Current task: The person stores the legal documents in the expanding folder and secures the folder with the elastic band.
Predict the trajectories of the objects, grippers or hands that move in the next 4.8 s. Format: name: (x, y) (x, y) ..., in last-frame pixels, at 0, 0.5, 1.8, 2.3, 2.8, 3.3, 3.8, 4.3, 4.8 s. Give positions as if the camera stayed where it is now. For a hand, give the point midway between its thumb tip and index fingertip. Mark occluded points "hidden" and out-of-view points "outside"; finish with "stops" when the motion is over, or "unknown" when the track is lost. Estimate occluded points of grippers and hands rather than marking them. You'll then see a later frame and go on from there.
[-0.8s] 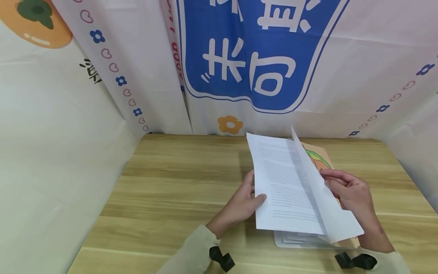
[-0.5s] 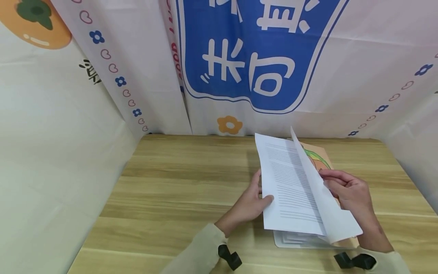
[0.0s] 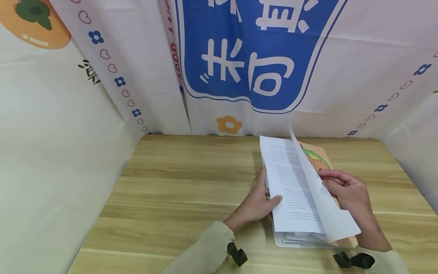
orange capybara expanding folder: (315, 195) (314, 195) (311, 195) (308, 195) stops
left hand: (267, 179) (275, 179) (277, 182) (250, 181) (246, 187) (250, 186) (249, 187) (248, 183) (251, 183)
right hand: (313, 174) (313, 174) (307, 177) (302, 180) (300, 180) (298, 181) (295, 182) (295, 183) (291, 187)

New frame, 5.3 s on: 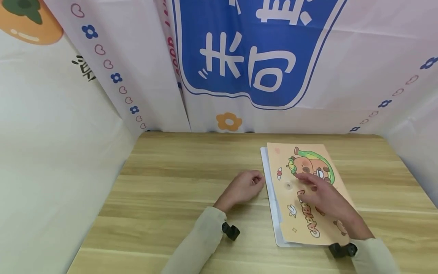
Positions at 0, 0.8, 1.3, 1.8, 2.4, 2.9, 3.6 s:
thin elastic band loop: (264, 181) (270, 184) (276, 185) (280, 185) (282, 185) hidden hidden
left hand: (258, 183) (266, 185) (271, 187) (274, 187) (275, 187) (280, 186) (280, 188)

